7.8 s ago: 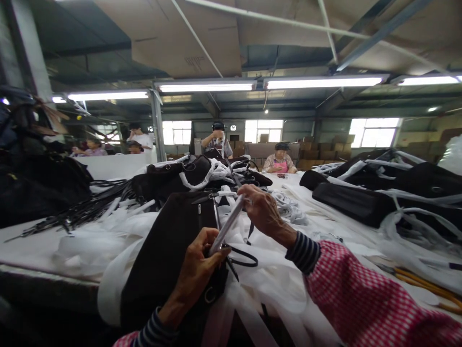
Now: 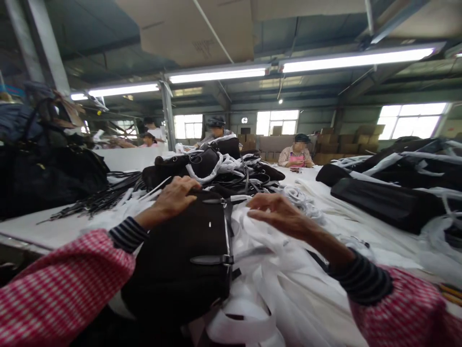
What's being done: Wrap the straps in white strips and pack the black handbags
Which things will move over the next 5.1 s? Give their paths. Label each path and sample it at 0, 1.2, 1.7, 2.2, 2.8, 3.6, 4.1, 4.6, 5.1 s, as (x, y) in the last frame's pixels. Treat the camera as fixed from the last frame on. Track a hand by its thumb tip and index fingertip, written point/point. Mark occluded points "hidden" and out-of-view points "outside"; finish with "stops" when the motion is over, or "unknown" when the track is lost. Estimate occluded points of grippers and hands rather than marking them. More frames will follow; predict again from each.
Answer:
black handbag with white-wrapped handles: (186, 255) (193, 254) (183, 243) (180, 255) (182, 258) (173, 268) (170, 275) (166, 280) (164, 278)
left hand: (195, 196)/(200, 188) (224, 184)/(222, 192) (204, 165)/(203, 174) (209, 172)/(209, 182) (204, 227)/(221, 230) (187, 228)/(192, 233) (187, 235)/(194, 235) (186, 237)/(193, 234) (203, 233)/(204, 239)
right hand: (248, 212)/(246, 210) (253, 194)/(251, 203) (218, 219)/(225, 222) (213, 301)/(250, 303) (233, 246)/(218, 243) (223, 222)/(223, 227) (211, 224)/(211, 226) (217, 226)/(216, 226) (218, 251)/(220, 251)

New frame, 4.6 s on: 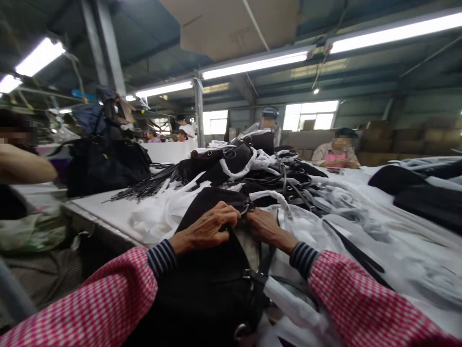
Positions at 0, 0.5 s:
left hand: (225, 234)/(233, 233) (243, 234)/(242, 240)
right hand: (253, 226)/(251, 227) (257, 255)/(261, 256)

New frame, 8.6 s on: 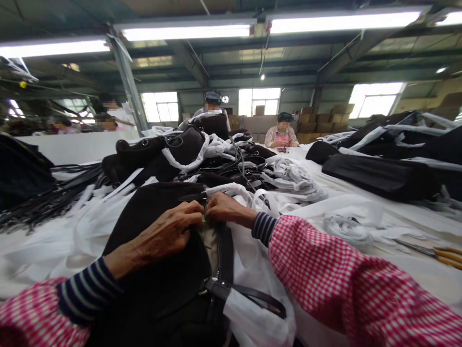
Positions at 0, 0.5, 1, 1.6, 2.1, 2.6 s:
black handbag with white-wrapped handles: (159, 270) (161, 267) (158, 251) (157, 284) (160, 280) (171, 263)
left hand: (185, 230)/(200, 234) (188, 229)/(199, 232) (188, 227)/(197, 232) (184, 233)/(194, 237) (193, 233)/(199, 233) (206, 208)/(209, 210)
right hand: (208, 219)/(215, 220) (206, 225)/(211, 225) (198, 225)/(204, 225) (208, 258)/(213, 254) (208, 228)/(206, 224) (212, 213)/(214, 214)

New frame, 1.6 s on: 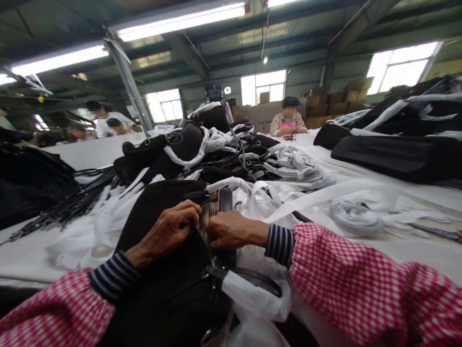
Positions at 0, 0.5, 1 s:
black handbag with white-wrapped handles: (166, 270) (170, 267) (179, 252)
left hand: (188, 225)/(197, 228) (195, 225)/(201, 224) (209, 201)/(212, 202)
right hand: (212, 247)/(217, 243) (212, 220)/(210, 216) (215, 205)/(217, 206)

